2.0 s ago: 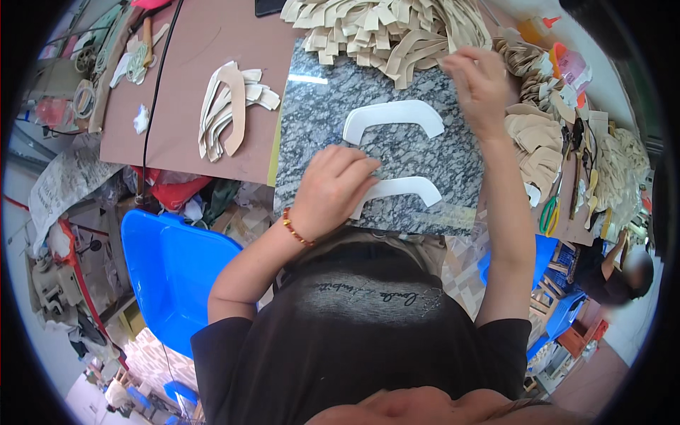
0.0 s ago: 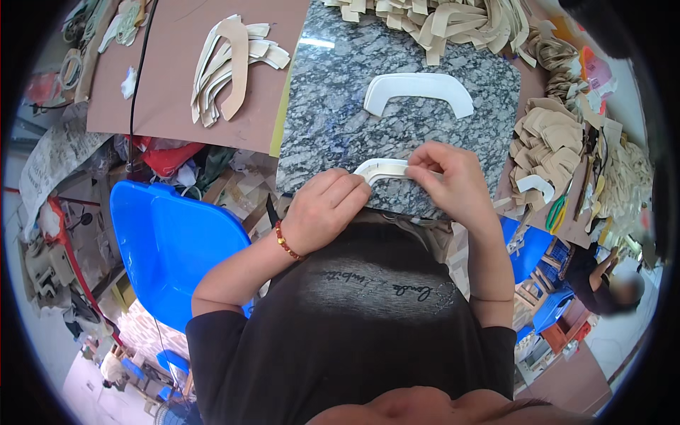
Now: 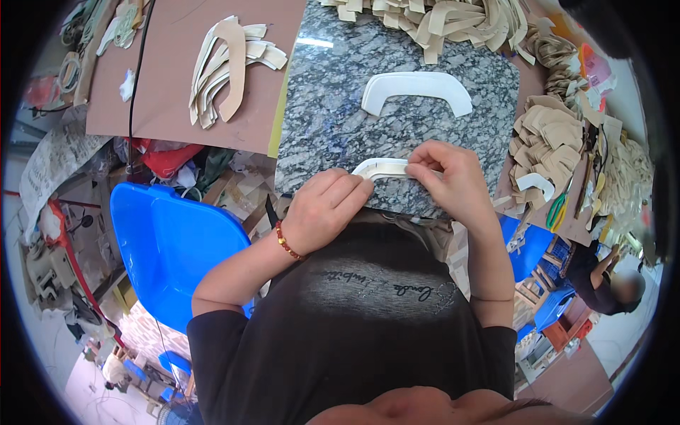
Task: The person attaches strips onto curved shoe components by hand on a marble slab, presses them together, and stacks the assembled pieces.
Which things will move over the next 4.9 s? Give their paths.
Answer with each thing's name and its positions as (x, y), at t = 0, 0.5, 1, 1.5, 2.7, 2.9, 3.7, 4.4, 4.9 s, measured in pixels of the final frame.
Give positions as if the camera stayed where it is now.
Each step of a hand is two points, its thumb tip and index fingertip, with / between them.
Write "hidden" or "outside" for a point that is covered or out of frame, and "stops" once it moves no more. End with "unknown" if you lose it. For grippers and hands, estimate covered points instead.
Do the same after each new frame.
white curved shoe piece: (393, 164) (403, 161) (403, 160) (407, 156) (378, 203) (378, 202) (214, 46) stops
white curved shoe piece: hidden hidden hidden hidden hidden (422, 74) (404, 99) (425, 143) (407, 172)
narrow cream strip: (391, 169) (407, 164) (411, 164) (421, 160) (391, 197) (385, 204) hidden hidden hidden
narrow cream strip: hidden hidden hidden hidden hidden hidden hidden (490, 79) (431, 192)
left hand: (356, 197)/(371, 185) (378, 191)/(400, 168) (382, 188)/(423, 167) (399, 183)/(424, 159) (367, 208)/(372, 203) (378, 210)/(377, 202) (378, 121)/(392, 92) (392, 144)/(391, 136) (348, 184)/(352, 176)
right hand: (406, 171)/(414, 168) (424, 170)/(440, 167) (440, 174)/(446, 171) (455, 171)/(480, 178) (417, 208)/(411, 201) (405, 208)/(409, 200) (421, 99)/(426, 81) (485, 101)/(480, 88) (437, 194)/(434, 193)

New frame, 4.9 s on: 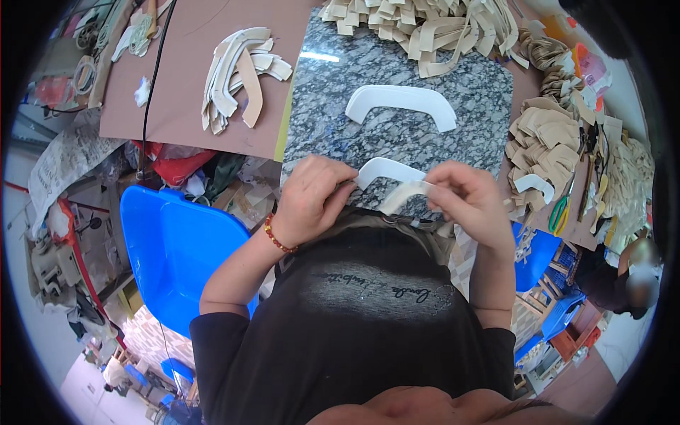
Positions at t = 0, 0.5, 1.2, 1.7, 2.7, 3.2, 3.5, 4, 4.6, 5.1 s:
white curved shoe piece: (402, 171) (384, 163) (396, 164) (396, 162) (397, 161) (401, 164) (388, 195) (257, 64) stops
white curved shoe piece: (402, 97) (402, 97) (402, 97) (402, 97) (402, 97) (402, 97) (402, 97) (402, 97) (422, 133) (396, 161)
narrow cream strip: (425, 189) (389, 170) (395, 173) (396, 172) (394, 167) (399, 168) (386, 195) (258, 67) stops
narrow cream strip: hidden hidden hidden hidden hidden hidden hidden (457, 46) (528, 157) (404, 174)
left hand: (348, 184)/(351, 176) (331, 189)/(334, 187) (360, 195)/(375, 183) (377, 192)/(398, 163) (391, 183)/(426, 168) (393, 178)/(422, 154) (383, 200)/(379, 193) (359, 93)/(364, 68) (401, 141)/(411, 128) (322, 185)/(322, 177)
right hand: (431, 191)/(428, 191) (390, 171)/(392, 175) (413, 178)/(416, 175) (420, 169)/(426, 171) (440, 180)/(453, 184) (420, 184)/(433, 163) (403, 203)/(407, 197) (454, 20)/(468, 23) (527, 142)/(509, 147) (406, 175)/(408, 174)

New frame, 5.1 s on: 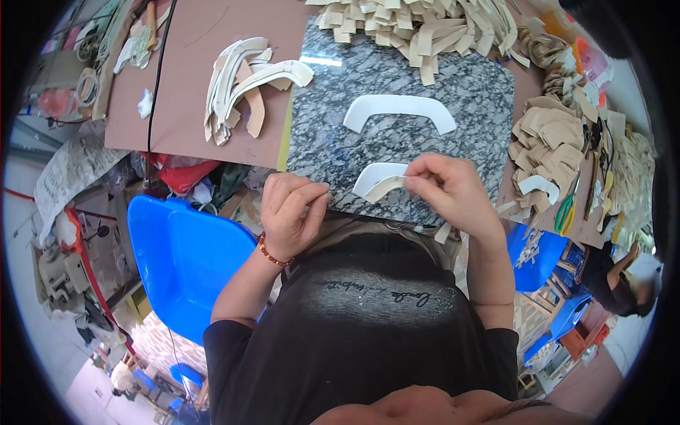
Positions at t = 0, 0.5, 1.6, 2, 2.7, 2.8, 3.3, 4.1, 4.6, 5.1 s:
white curved shoe piece: (397, 170) (382, 168) (401, 161) (409, 159) (422, 175) (413, 184) (220, 65) (201, 55) (219, 61) (218, 34)
narrow cream strip: (406, 183) (385, 176) (420, 169) (418, 167) (425, 179) (416, 186) (222, 67) (205, 56) hidden hidden
tan curved shoe piece: (255, 104) (255, 104) (255, 104) (255, 104) (255, 104) (255, 104) (255, 104) (248, 65) (257, 74) (235, 16)
stack of assembled curved pieces: (238, 85) (238, 85) (238, 85) (238, 85) (238, 85) (238, 85) (238, 85) (223, 74) (248, 66) (236, 63)
left hand: (325, 195)/(324, 188) (339, 212)/(341, 205) (400, 196)/(426, 174) (401, 191)/(431, 169) (408, 178)/(420, 162) (402, 188)/(410, 173) (221, 67)/(217, 59) (198, 80)/(191, 70) (255, 84)/(241, 51) (206, 63)/(204, 41)
right hand: (408, 184)/(409, 182) (385, 175)/(391, 173) (435, 169)/(444, 169) (444, 179)/(453, 180) (436, 185)/(445, 168) (425, 197)/(431, 182) (334, 150)/(331, 136) (259, 104)/(259, 103) (260, 126)/(261, 125) (256, 47)/(248, 44)

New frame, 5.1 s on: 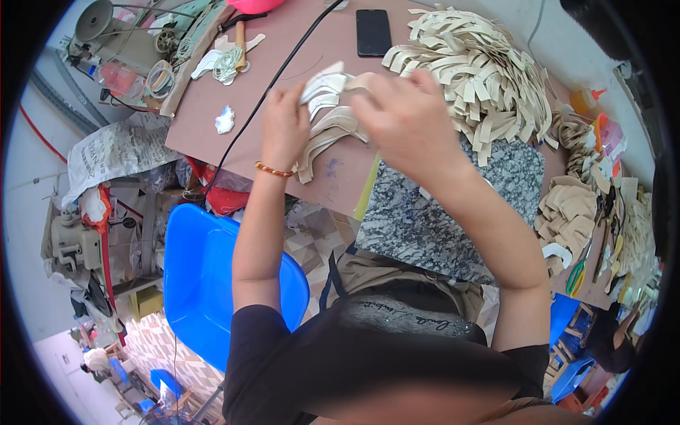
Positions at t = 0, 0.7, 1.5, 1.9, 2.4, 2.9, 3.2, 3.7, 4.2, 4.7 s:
white curved shoe piece: (454, 178) (454, 183) (461, 205) (457, 239) (458, 238) (458, 238) (439, 230) (440, 229) (444, 226) (467, 228)
narrow cream strip: hidden hidden (519, 162) (499, 181) (495, 218) (451, 237) (446, 232) (444, 229) (449, 226) (476, 229)
stack of assembled curved pieces: (327, 115) (319, 128) stops
left hand: (303, 107)/(302, 87) (381, 149)/(385, 122) (445, 216)/(453, 211) (436, 234)/(447, 225) (405, 256)/(414, 249) (390, 236)/(396, 232) (388, 239)/(392, 235) (394, 241)/(399, 238) (412, 255)/(427, 249) (426, 250)/(443, 236)
right hand: (373, 115)/(368, 110) (458, 194)/(460, 183) (513, 186)/(517, 186) (484, 178)/(490, 172) (498, 221)/(498, 221) (448, 239)/(447, 243) (444, 234)/(444, 237) (444, 236)/(447, 239) (444, 235)/(447, 235) (471, 245)/(474, 246)

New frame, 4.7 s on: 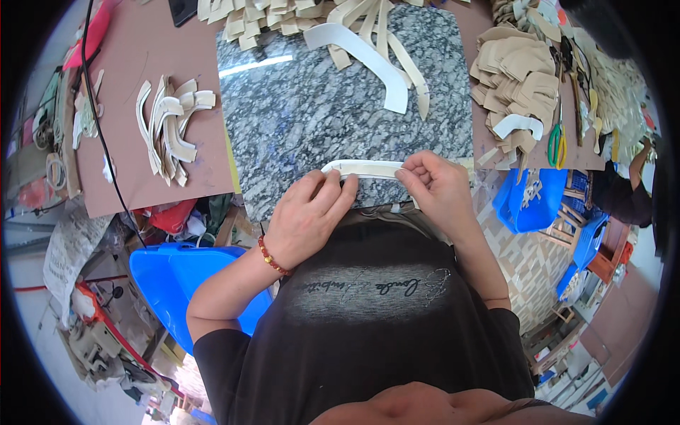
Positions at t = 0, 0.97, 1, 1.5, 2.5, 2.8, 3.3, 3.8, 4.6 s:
white curved shoe piece: (368, 166) (380, 166) (377, 167) (355, 185) (209, 120) (187, 105) stops
white curved shoe piece: (368, 56) (368, 56) (368, 56) (368, 56) (368, 56) (365, 49) (356, 167) (366, 169) (339, 173)
narrow cream strip: (369, 171) (380, 171) (377, 172) (356, 186) (211, 122) (190, 107) stops
narrow cream strip: (410, 69) (410, 69) (410, 69) (410, 69) (410, 69) (410, 69) (410, 69) (411, 63) (344, 178)
left hand: (339, 203)/(351, 179) (366, 187)/(380, 167) (360, 184)/(376, 167) (325, 199)/(327, 181) (196, 162)/(190, 156) (247, 102)/(227, 77) (338, 44)/(333, 13) (346, 191)/(350, 176) (292, 215)/(290, 212)
right hand: (399, 172)/(406, 170) (421, 187)/(438, 178) (424, 190)/(441, 179) (387, 196)/(390, 187) (400, 149)/(418, 119) (374, 62)/(379, 46) (370, 177)/(363, 155) (411, 70)/(412, 57) (351, 178)/(354, 175)

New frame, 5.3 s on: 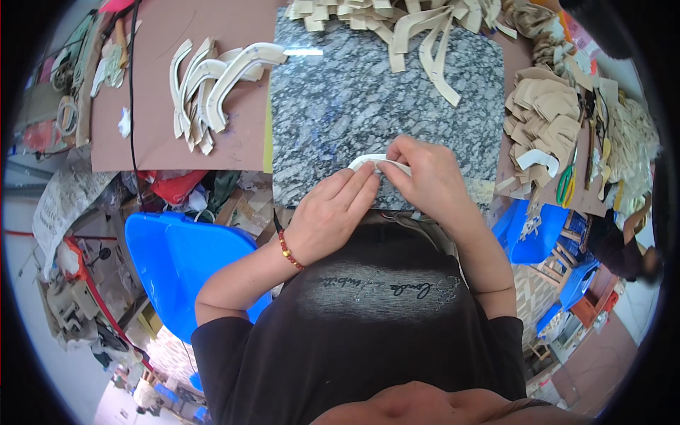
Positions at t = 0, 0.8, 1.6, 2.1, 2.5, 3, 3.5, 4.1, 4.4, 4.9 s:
white curved shoe piece: (385, 160) (397, 155) (409, 152) (410, 154) (282, 83) (231, 73) stops
narrow cream strip: (382, 166) (399, 160) (412, 158) (415, 158) (284, 85) (235, 76) stops
narrow cream strip: (428, 60) (428, 60) (428, 60) (428, 60) (428, 60) (422, 43) (411, 100) (424, 145) (428, 188) (467, 182)
tan curved shoe pieces: hidden hidden hidden hidden hidden (555, 94) (560, 112) (477, 87) (425, 113) (438, 115)
left hand: (362, 201)/(376, 178) (382, 210)/(397, 166) (401, 203)/(427, 161) (397, 188)/(418, 156) (266, 106)/(263, 101) (433, 93)/(462, 87) (382, 150)/(389, 140) (397, 140)/(405, 130) (401, 193)/(408, 185) (423, 117)/(429, 104)
right hand: (387, 165)/(394, 156) (431, 162)/(432, 161) (436, 168)/(453, 170) (428, 168)/(441, 155) (452, 126)/(458, 118) (563, 123)/(564, 102) (566, 121)/(568, 110) (484, 94)/(482, 83) (429, 106)/(424, 83) (481, 189)/(473, 186)

